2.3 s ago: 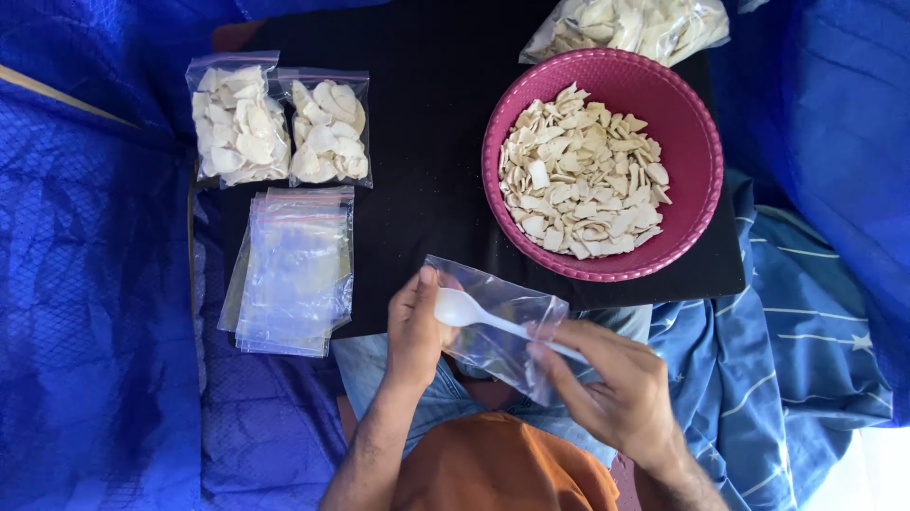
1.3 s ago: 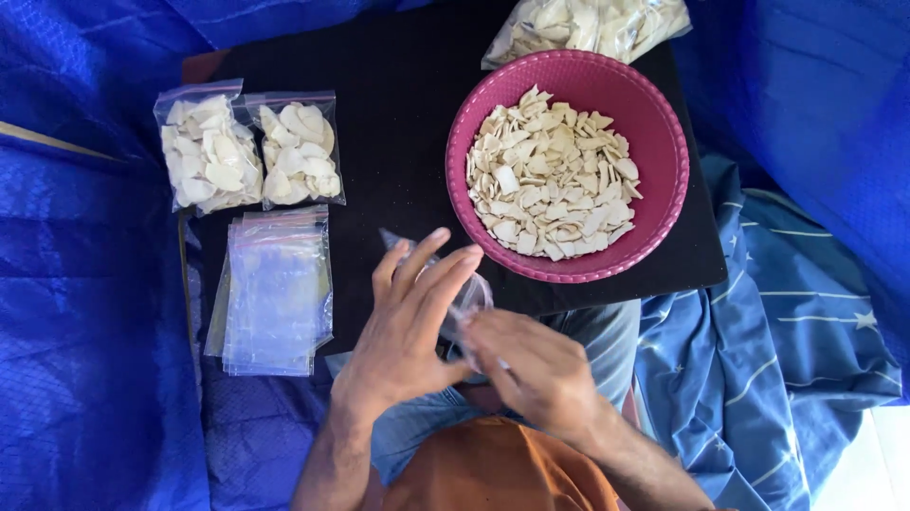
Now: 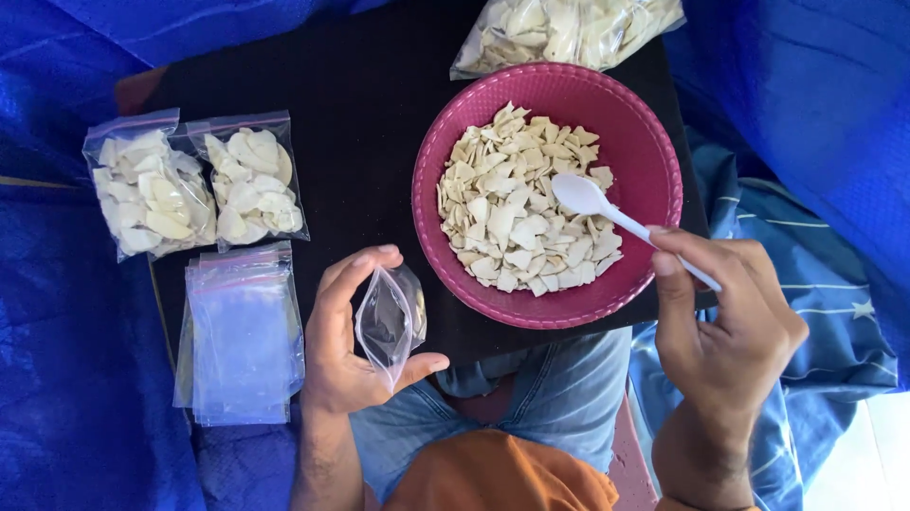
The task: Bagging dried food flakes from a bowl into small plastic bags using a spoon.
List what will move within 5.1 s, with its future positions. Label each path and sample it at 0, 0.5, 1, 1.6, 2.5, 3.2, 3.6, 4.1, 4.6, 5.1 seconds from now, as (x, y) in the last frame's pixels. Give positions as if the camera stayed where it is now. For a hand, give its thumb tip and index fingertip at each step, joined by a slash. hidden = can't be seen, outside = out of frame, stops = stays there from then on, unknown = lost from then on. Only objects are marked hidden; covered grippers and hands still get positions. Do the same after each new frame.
white plastic spoon: (626, 223) (547, 254) (531, 247) (558, 268) (511, 310) (419, 333) (417, 362) (422, 413) (431, 372) (432, 319)
small clear zip bag: (390, 319) (405, 295) (417, 266) (426, 265) (403, 285) (387, 362) (399, 398) (425, 416) (431, 377) (412, 312)
left hand: (446, 363)/(372, 258) (474, 348)/(411, 274) (443, 315)/(412, 301) (452, 319)/(424, 304) (434, 325)/(434, 331) (424, 421)/(436, 413) (324, 406)/(318, 322) (391, 380)/(412, 357) (378, 348)/(410, 334) (372, 286)/(385, 259)
right hand: (659, 252)/(666, 236) (585, 281)/(584, 261) (583, 285)/(572, 272) (598, 288)/(591, 269) (565, 326)/(556, 309) (451, 347)/(443, 336) (462, 371)/(458, 357) (447, 445)/(450, 430) (465, 393)/(472, 375) (471, 331)/(464, 309)

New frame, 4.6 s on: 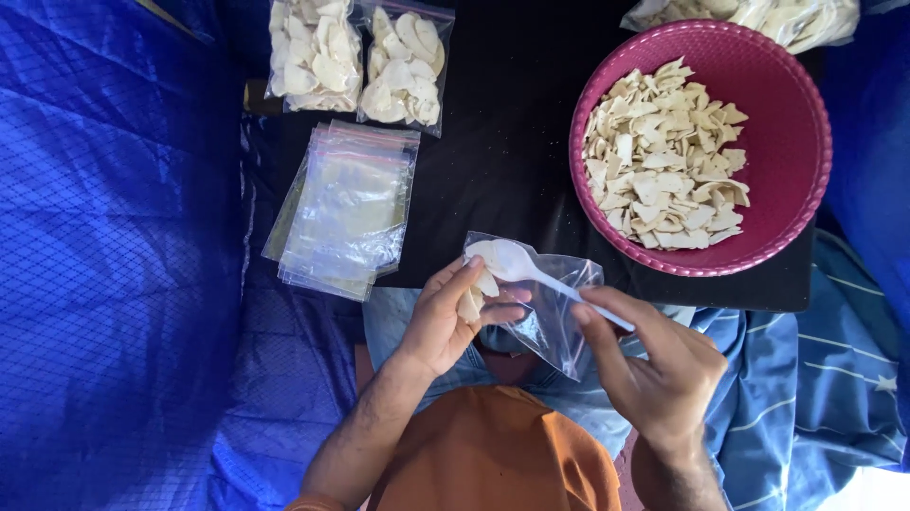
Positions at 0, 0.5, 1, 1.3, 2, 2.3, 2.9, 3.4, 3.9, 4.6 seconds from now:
white plastic spoon: (552, 282) (569, 232) (555, 160) (534, 156) (724, 155) (694, 156) (694, 156) (687, 173) (601, 230) (554, 187)
small clear zip bag: (530, 298) (529, 234) (537, 171) (526, 144) (532, 168) (534, 163) (538, 162) (521, 158) (517, 170) (521, 172)
left hand: (473, 265)/(502, 263) (486, 204)/(495, 188) (577, 236)/(543, 150) (526, 172)/(536, 164) (533, 197)/(534, 138) (559, 196)/(539, 138) (546, 187)/(553, 158) (560, 204)/(540, 143) (565, 233)/(559, 174) (531, 219)/(547, 211)
right hand: (579, 310)/(597, 292) (605, 253)/(606, 230) (598, 193)/(565, 199) (580, 182)/(547, 192) (761, 173)/(774, 159) (719, 176)/(716, 165) (756, 166)/(740, 158) (763, 190)/(752, 170) (627, 250)/(632, 233) (563, 226)/(563, 220)

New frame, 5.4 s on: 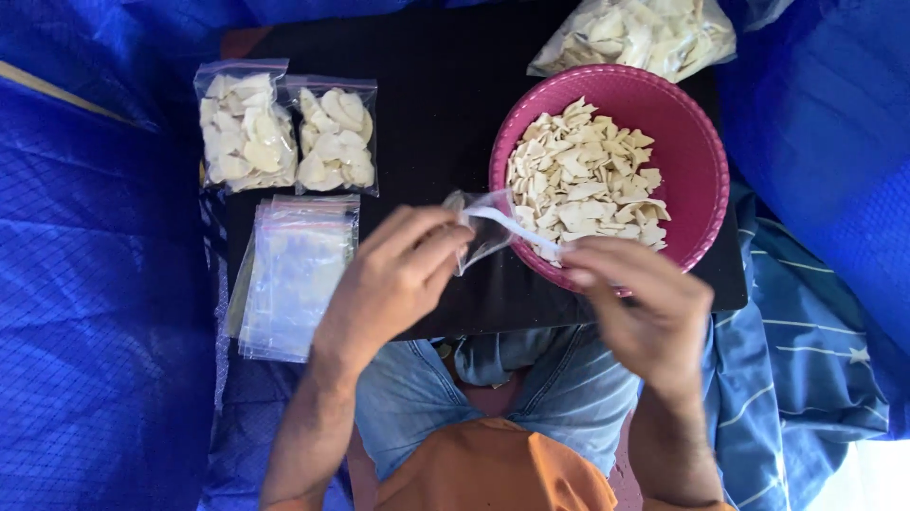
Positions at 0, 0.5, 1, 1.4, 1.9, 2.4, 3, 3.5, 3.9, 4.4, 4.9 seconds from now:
white plastic spoon: (520, 231) (606, 200) (588, 223) (596, 237) (604, 244) (629, 246) (616, 219) (561, 226) stops
small clear zip bag: (478, 227) (474, 213) (476, 200) (472, 195) (466, 201) (485, 218) (430, 185) (415, 199) (425, 237) (424, 198) (430, 215)
left hand: (454, 240)/(468, 238) (461, 237)/(495, 227) (480, 229)/(506, 219) (472, 233)/(497, 205) (469, 238)/(467, 235) (479, 256)/(489, 252) (413, 216)/(413, 210) (356, 206)/(361, 200) (345, 213)/(350, 174) (427, 263)/(411, 238) (413, 257)/(405, 223)
right hand: (568, 269)/(565, 256) (645, 213)/(647, 200) (627, 235)/(629, 217) (638, 240)/(640, 229) (656, 241)/(650, 233) (715, 248)/(694, 237) (661, 262)/(665, 253) (527, 303)/(559, 264) (431, 308)/(439, 275) (439, 267)/(448, 244) (448, 253)/(440, 254)

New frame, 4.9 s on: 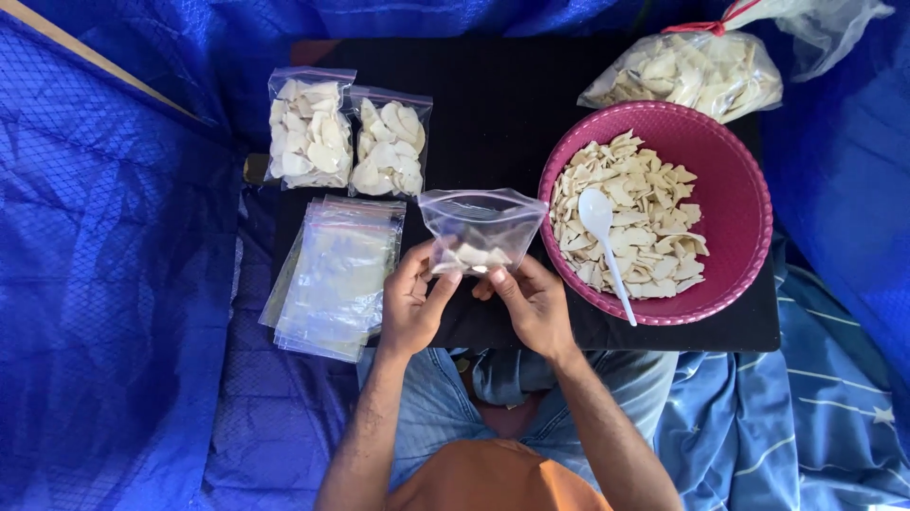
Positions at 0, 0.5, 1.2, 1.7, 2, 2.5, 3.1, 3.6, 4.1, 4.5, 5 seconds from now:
small clear zip bag: (479, 233) (469, 229) (483, 228) (498, 237) (489, 255) (494, 235) (464, 260) (455, 253) (456, 241) stops
left hand: (459, 272)/(455, 239) (471, 275)/(459, 247) (461, 267)/(456, 251) (462, 272)/(463, 255) (469, 276)/(462, 255) (469, 272)/(464, 256) (472, 287)/(471, 265) (475, 284)/(465, 253) (464, 273)/(462, 248) (466, 280)/(460, 255) (479, 290)/(473, 249)
right hand: (493, 271)/(484, 271) (500, 266)/(492, 252) (501, 263)/(490, 252) (503, 265)/(501, 257) (493, 273)/(503, 257) (505, 267)/(498, 256) (494, 277)/(501, 259) (496, 277)/(499, 268) (493, 282)/(502, 261) (503, 273)/(496, 270) (496, 276)/(498, 258)

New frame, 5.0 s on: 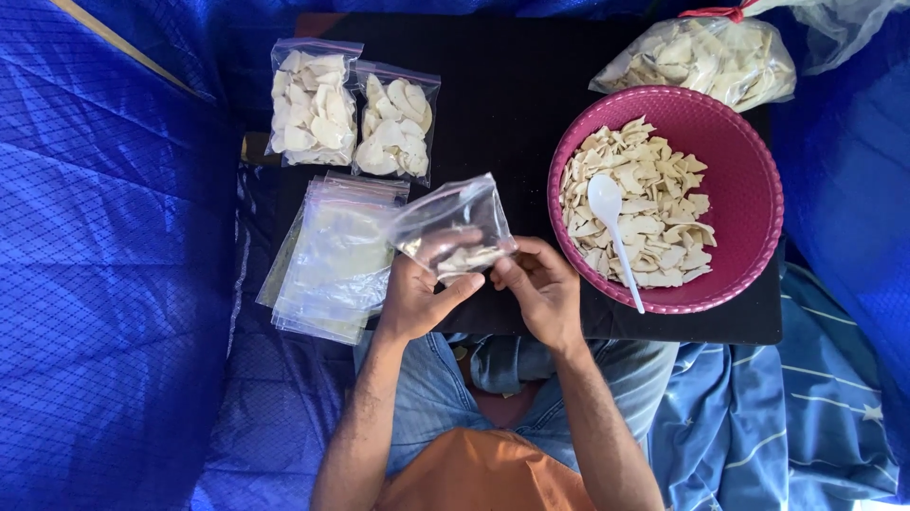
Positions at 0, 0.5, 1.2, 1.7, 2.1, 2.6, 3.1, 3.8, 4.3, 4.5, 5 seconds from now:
small clear zip bag: (454, 230) (487, 224) (497, 222) (504, 226) (531, 246) (509, 220) (513, 228) (493, 225) (459, 236) (455, 235) (455, 198)
left hand: (482, 277)/(478, 235) (470, 276)/(454, 235) (471, 265)/(466, 248) (471, 263)/(469, 251) (485, 278)/(470, 238) (479, 270)/(464, 233) (470, 266)/(449, 241) (483, 277)/(471, 236) (473, 274)/(457, 235) (474, 269)/(457, 233) (484, 289)/(467, 226)
right hand: (499, 264)/(502, 246) (511, 261)/(513, 250) (493, 274)/(496, 248) (493, 272)/(494, 253) (489, 267)/(487, 264) (491, 271)/(499, 248) (494, 273)/(501, 253) (495, 278)/(507, 246) (489, 273)/(489, 256) (487, 279)/(490, 255) (476, 294)/(491, 282)

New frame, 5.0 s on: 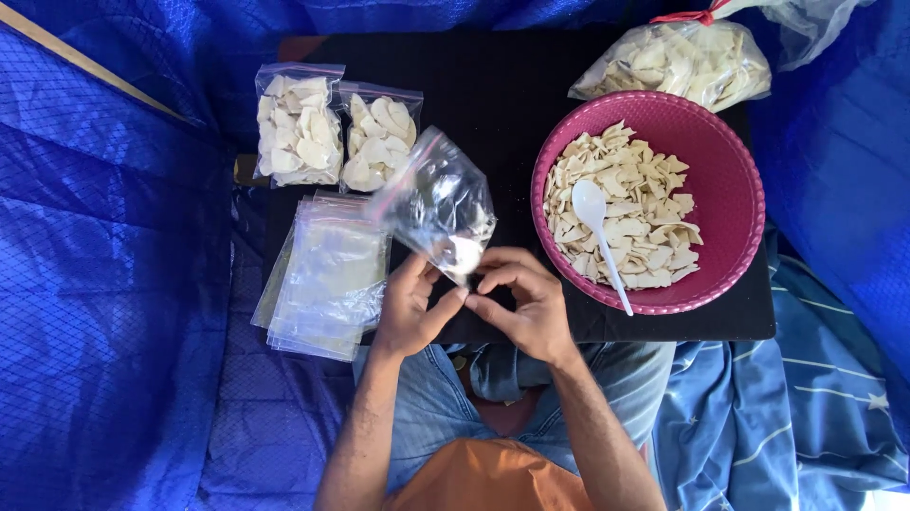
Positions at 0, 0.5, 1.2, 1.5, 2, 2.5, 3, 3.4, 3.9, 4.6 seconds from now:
white plastic spoon: (601, 241) (601, 241) (601, 241) (601, 241) (601, 241) (601, 241) (601, 241) (601, 241) (602, 250) (746, 232)
small clear zip bag: (438, 206) (451, 215) (463, 247) (467, 256) (465, 257) (485, 260) (476, 252) (480, 285) (484, 258) (534, 260)
left hand: (472, 294)/(452, 233) (437, 271)/(431, 254) (472, 301)/(441, 256) (439, 288)/(435, 274) (428, 252)/(401, 226) (459, 300)/(425, 217) (515, 322)/(445, 201) (521, 304)/(486, 214) (496, 257)/(524, 203) (556, 296)/(558, 219)
right hand: (464, 300)/(478, 287) (477, 280)/(498, 238) (476, 293)/(492, 282) (488, 313)/(500, 238) (496, 295)/(512, 258) (550, 302)/(524, 268) (473, 362)/(479, 269) (500, 389)/(484, 271) (568, 276)/(590, 242) (784, 263)/(772, 222)

